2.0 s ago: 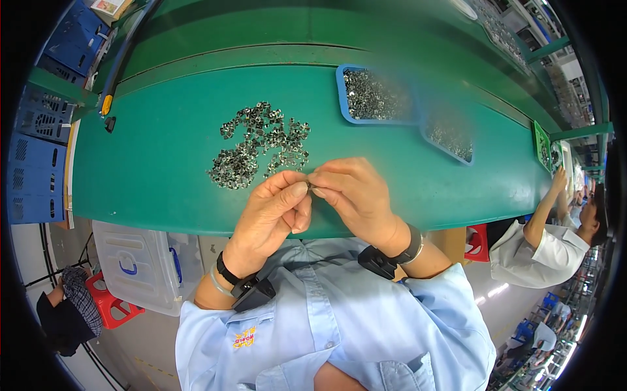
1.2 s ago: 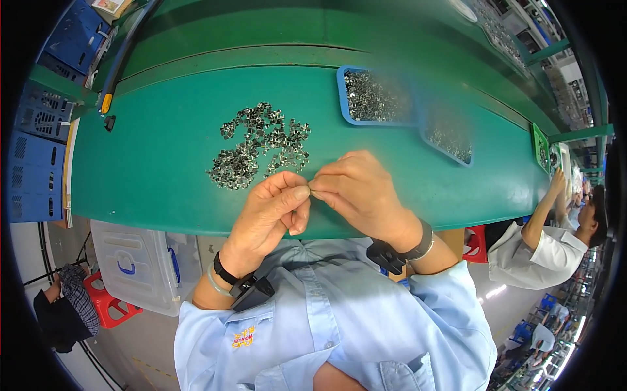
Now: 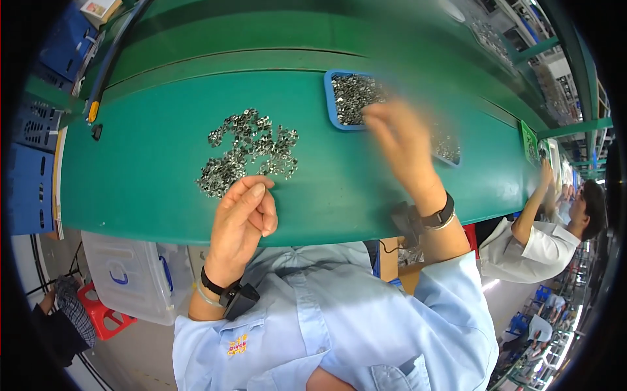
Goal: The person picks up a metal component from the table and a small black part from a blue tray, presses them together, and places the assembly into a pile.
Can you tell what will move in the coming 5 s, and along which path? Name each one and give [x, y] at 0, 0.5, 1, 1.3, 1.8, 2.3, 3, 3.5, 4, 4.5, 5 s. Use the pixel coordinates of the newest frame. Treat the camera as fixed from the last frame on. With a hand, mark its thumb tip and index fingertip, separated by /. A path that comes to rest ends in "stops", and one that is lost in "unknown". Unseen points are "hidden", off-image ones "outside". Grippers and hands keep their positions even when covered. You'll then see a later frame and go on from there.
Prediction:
small black and silver metal clip: hidden [301, 159] [302, 170] [302, 176] [308, 173] [306, 183] [295, 187] [292, 186] [296, 188] [302, 189] [304, 193]
left hand: [259, 185]/[272, 183] [261, 194]/[274, 193] [290, 174]/[296, 174] [292, 174]/[301, 178] [287, 171]/[295, 172] [296, 179]/[304, 189] [285, 181]/[295, 192] [280, 180]/[292, 187] [286, 182]/[295, 185] [291, 182]/[296, 186] [289, 187]/[298, 194]
right hand: [364, 126]/[365, 117] [307, 164]/[305, 155] [313, 177]/[302, 155] [310, 184]/[303, 163] [315, 180]/[317, 171] [314, 187]/[314, 179] [303, 191]/[304, 182] [301, 190]/[302, 182] [304, 193]/[306, 183] [308, 194]/[310, 186] [307, 199]/[311, 190]

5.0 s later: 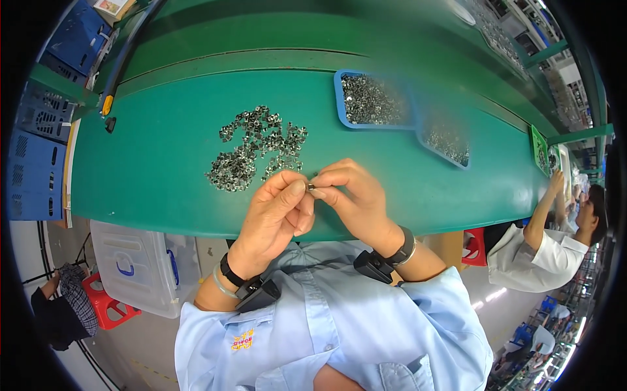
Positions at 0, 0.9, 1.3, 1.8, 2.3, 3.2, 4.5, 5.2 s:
left hand: [296, 180]/[305, 187] [296, 179]/[304, 189] [296, 180]/[306, 186] [300, 179]/[307, 188] [299, 176]/[309, 187] [304, 181]/[311, 184] [304, 176]/[313, 176] [270, 181]/[282, 179]
right hand: [314, 193]/[317, 185] [313, 195]/[315, 188] [313, 195]/[314, 190] [315, 193]/[316, 187] [316, 189]/[317, 181] [317, 188]/[318, 180] [321, 185]/[321, 173] [326, 180]/[322, 169]

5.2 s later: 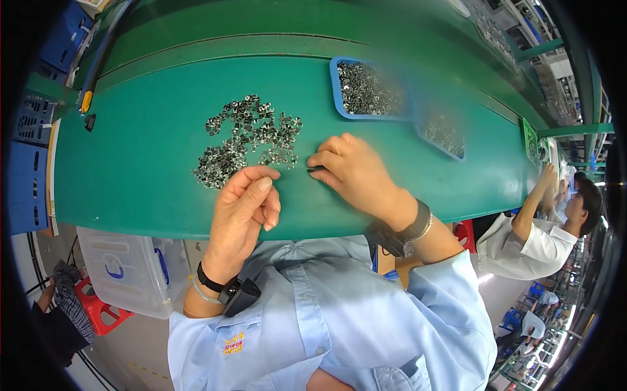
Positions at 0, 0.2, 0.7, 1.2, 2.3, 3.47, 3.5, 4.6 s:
small black and silver metal clip: [311, 170] [309, 174] [306, 180] [307, 181] [302, 180] [307, 186] [307, 186] [308, 195]
left hand: [264, 179]/[276, 176] [282, 183]/[293, 181] [294, 176]/[310, 175] [293, 177]/[304, 178] [291, 177]/[302, 178] [296, 183]/[300, 188] [295, 184]/[300, 189] [298, 189]/[297, 195]
right hand: [321, 175]/[317, 163] [317, 179]/[316, 170] [313, 186]/[314, 172] [314, 186]/[315, 175] [310, 185]/[307, 176] [312, 192]/[312, 184] [312, 192]/[312, 183] [310, 199]/[312, 192]

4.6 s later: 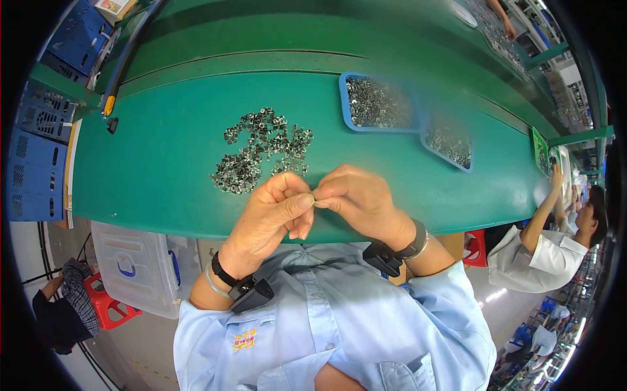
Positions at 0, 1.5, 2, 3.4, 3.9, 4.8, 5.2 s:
small black and silver metal clip: hidden [312, 137] [314, 178] [314, 187] [315, 189] [315, 190] [321, 188]
left hand: [306, 194]/[304, 199] [276, 185]/[288, 188] [305, 174]/[313, 179] [300, 182]/[309, 188] [300, 185]/[311, 190] [299, 181]/[308, 192] [308, 180]/[317, 191]
right hand: [316, 204]/[318, 197] [321, 140]/[320, 132] [323, 182]/[318, 170] [317, 194]/[320, 184] [319, 195]/[322, 184] [318, 194]/[320, 187] [320, 193]/[324, 183]

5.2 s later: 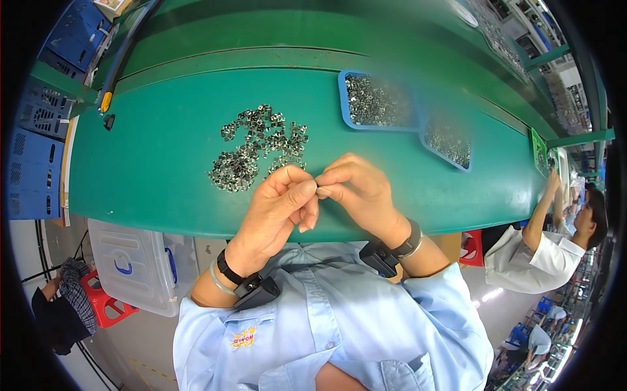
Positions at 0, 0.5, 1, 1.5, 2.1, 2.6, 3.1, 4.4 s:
small black and silver metal clip: hidden hidden [305, 128] [309, 154] [311, 177] [311, 189] [312, 185] [316, 182]
left hand: [304, 178]/[314, 190] [274, 181]/[286, 178] unknown
right hand: [317, 192]/[321, 182] [375, 109]/[374, 99] [316, 128]/[312, 123] [321, 158]/[319, 150] [320, 183]/[320, 175] [315, 197]/[317, 184] [316, 193]/[317, 182] [320, 185]/[323, 178]

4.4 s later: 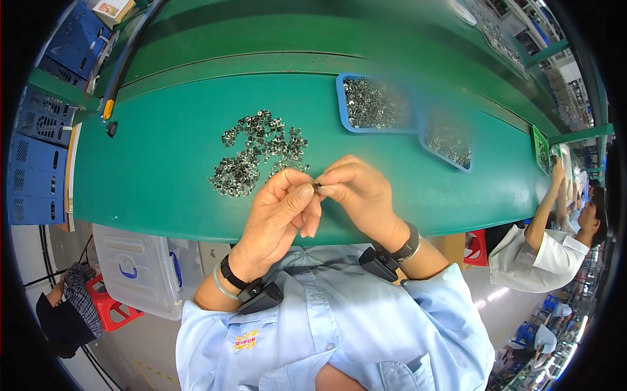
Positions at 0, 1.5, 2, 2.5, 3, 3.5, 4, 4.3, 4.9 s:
small black and silver metal clip: hidden hidden hidden hidden hidden hidden [309, 168] [311, 190] [316, 193]
left hand: [301, 184]/[313, 182] [300, 183]/[309, 183] [301, 184]/[309, 181] [303, 182]/[310, 183] [305, 182]/[311, 185] [274, 167]/[286, 166] [263, 191]/[272, 187] [301, 186]/[310, 188] [305, 189]/[314, 188]
right hand: [320, 189]/[323, 182] [316, 194]/[318, 184] [317, 192]/[315, 180] [317, 193]/[315, 181] [320, 192]/[317, 182] [394, 118]/[395, 109] [319, 173]/[316, 165] [323, 193]/[322, 184] [322, 199]/[323, 190]

